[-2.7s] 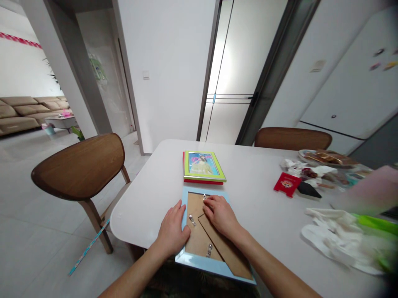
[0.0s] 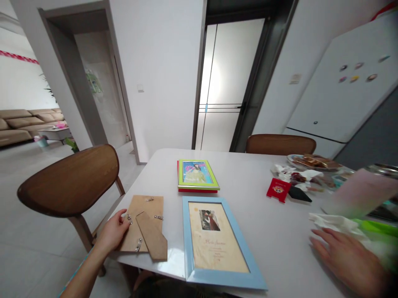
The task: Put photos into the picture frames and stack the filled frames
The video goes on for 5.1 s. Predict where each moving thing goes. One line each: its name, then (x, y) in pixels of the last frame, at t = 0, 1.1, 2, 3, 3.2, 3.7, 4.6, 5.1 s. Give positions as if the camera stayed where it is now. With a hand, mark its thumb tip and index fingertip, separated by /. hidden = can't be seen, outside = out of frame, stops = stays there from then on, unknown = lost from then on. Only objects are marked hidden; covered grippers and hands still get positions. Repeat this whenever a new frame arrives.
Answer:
brown backing board with stand: (143, 223) (143, 223) (143, 223) (143, 223) (143, 223) (143, 223) (188, 228) (214, 235)
pink portrait photo with cream printed back: (215, 234) (206, 210) (184, 232) (223, 235) (221, 236) (218, 236) (216, 222) hidden
crumpled white cloth: (339, 229) (331, 242) stops
left hand: (130, 218)/(129, 210) (207, 227)/(201, 196) (178, 273)/(191, 240) (217, 297)/(213, 254) outside/(212, 257) (203, 297)/(206, 256) (178, 271)/(177, 236) (207, 269)/(208, 248)
right hand: (303, 238)/(301, 231) (230, 218)/(232, 203) (236, 225)/(238, 220) (233, 222)/(224, 213) (231, 223)/(223, 215) (225, 226)/(225, 217) (210, 261)/(199, 236) (243, 270)/(236, 247)

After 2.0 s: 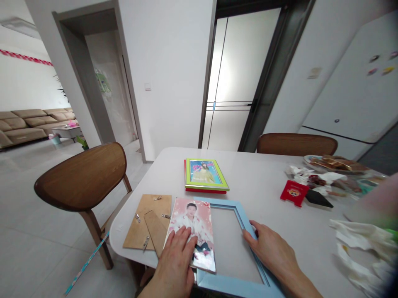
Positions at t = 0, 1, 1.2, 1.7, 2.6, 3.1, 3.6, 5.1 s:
light blue picture frame: (229, 243) (230, 243) (230, 243) (230, 243) (230, 243) (230, 243) (230, 243) (220, 237)
brown backing board with stand: (150, 221) (150, 221) (150, 221) (150, 221) (196, 228) (224, 237) (226, 238) (220, 233)
pink portrait photo with cream printed back: (192, 232) (232, 237) (230, 239) (227, 239) (227, 225) hidden hidden hidden
left hand: (186, 273)/(200, 241) outside/(223, 256) outside/(222, 260) outside/(215, 259) (187, 272)/(185, 236) (216, 272)/(217, 250) outside/(219, 256) (210, 284)/(207, 266)
right hand: (247, 228)/(249, 223) (245, 225)/(235, 214) (242, 225)/(233, 217) (236, 228)/(235, 219) (220, 264)/(209, 238) (256, 276)/(247, 252) (257, 279)/(248, 254) (230, 273)/(217, 259)

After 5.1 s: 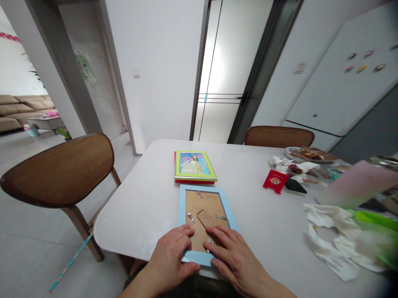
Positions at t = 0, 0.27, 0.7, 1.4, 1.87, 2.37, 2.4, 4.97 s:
light blue picture frame: (206, 224) (204, 224) (203, 223) (203, 223) (203, 223) (203, 223) (203, 223) (258, 234)
right hand: (214, 257)/(203, 245) (204, 246)/(203, 250) (203, 242)/(199, 246) (188, 216)/(186, 220) (194, 198)/(193, 201) (197, 190)/(199, 189) (197, 190)/(200, 189) (284, 244)/(278, 227)

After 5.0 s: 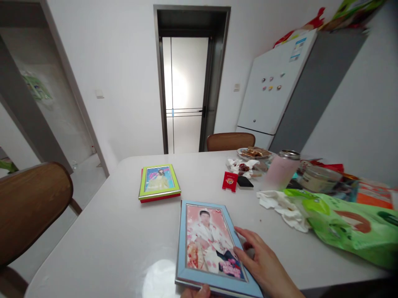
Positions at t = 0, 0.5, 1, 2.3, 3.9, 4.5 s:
light blue picture frame: (211, 243) (215, 221) stops
pink portrait photo with cream printed back: (210, 240) (217, 219) stops
lime green picture frame: (159, 180) (159, 180) (159, 180) (146, 187) (146, 261) (146, 256)
blue photo of girl in yellow dress: (159, 180) (159, 180) (159, 180) (148, 185) hidden hidden
red picture frame: (160, 197) (160, 197) (160, 197) (148, 201) (124, 195) (124, 195)
small red packet: (230, 181) (231, 176) (248, 178) (246, 184) stops
small flat black box: (245, 182) (245, 182) (259, 180) (255, 184) stops
right hand: (235, 246)/(231, 229) (226, 191)/(221, 184) (242, 187)/(240, 188) (159, 191)/(161, 189) outside (169, 239)/(165, 235)

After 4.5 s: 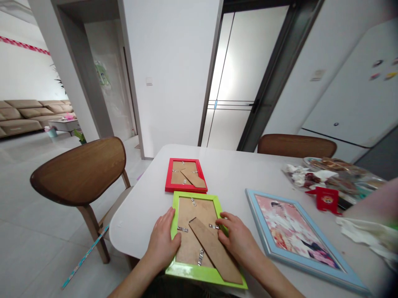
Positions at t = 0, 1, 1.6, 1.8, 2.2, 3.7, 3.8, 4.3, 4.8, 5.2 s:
lime green picture frame: (201, 235) (202, 234) (202, 234) (202, 234) (202, 234) (208, 234) (208, 234) (224, 241) (213, 238) (208, 246)
brown backing board with stand: (200, 232) (200, 230) (200, 230) (200, 230) (200, 230) (143, 228) stops
blue photo of girl in yellow dress: hidden hidden hidden hidden hidden (191, 222) (191, 222) (197, 221) (171, 215) (187, 203)
white backing sheet: hidden hidden hidden hidden hidden (216, 235) (216, 235) (212, 224) (207, 232) (202, 238)
left hand: (176, 234)/(174, 210) (176, 233)/(175, 212) (174, 235)/(174, 211) (175, 235)/(174, 211) (177, 232)/(176, 210) (136, 221)/(135, 211) (138, 221)/(133, 205) (228, 267)/(221, 222) (158, 219)/(157, 205) (169, 217)/(164, 208)
right hand: (222, 228)/(216, 223) (181, 224)/(181, 229) (203, 263)/(197, 269) (199, 260)/(194, 264) (197, 202)/(194, 202) (227, 225)/(225, 208) (228, 224)/(227, 207) (227, 218)/(230, 199) (230, 221)/(230, 209) (218, 215)/(199, 215)

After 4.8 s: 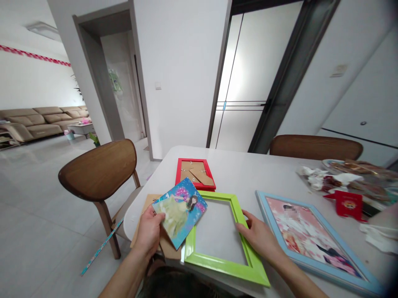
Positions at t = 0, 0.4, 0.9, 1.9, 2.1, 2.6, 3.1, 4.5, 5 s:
brown backing board with stand: (152, 222) (152, 222) (152, 222) (152, 222) (152, 222) (152, 222) (152, 222) (152, 222) (158, 216)
blue photo of girl in yellow dress: (180, 212) (196, 201) (207, 195) (206, 218) (205, 218) (208, 219) (219, 228) hidden hidden
white backing sheet: (215, 228) (210, 234) (203, 242) hidden hidden hidden (217, 225) stops
left hand: (169, 213)/(167, 201) (178, 211)/(174, 203) (185, 209)/(178, 192) (189, 208)/(190, 205) (192, 210)/(192, 208) (194, 208)/(194, 207) unknown
right hand: (238, 220)/(238, 209) (225, 212)/(207, 212) (209, 215)/(192, 218) (221, 212)/(207, 211) (218, 220)/(206, 220) (228, 216)/(213, 223) (229, 213)/(224, 210) (218, 212)/(222, 204) (169, 244)/(165, 220)

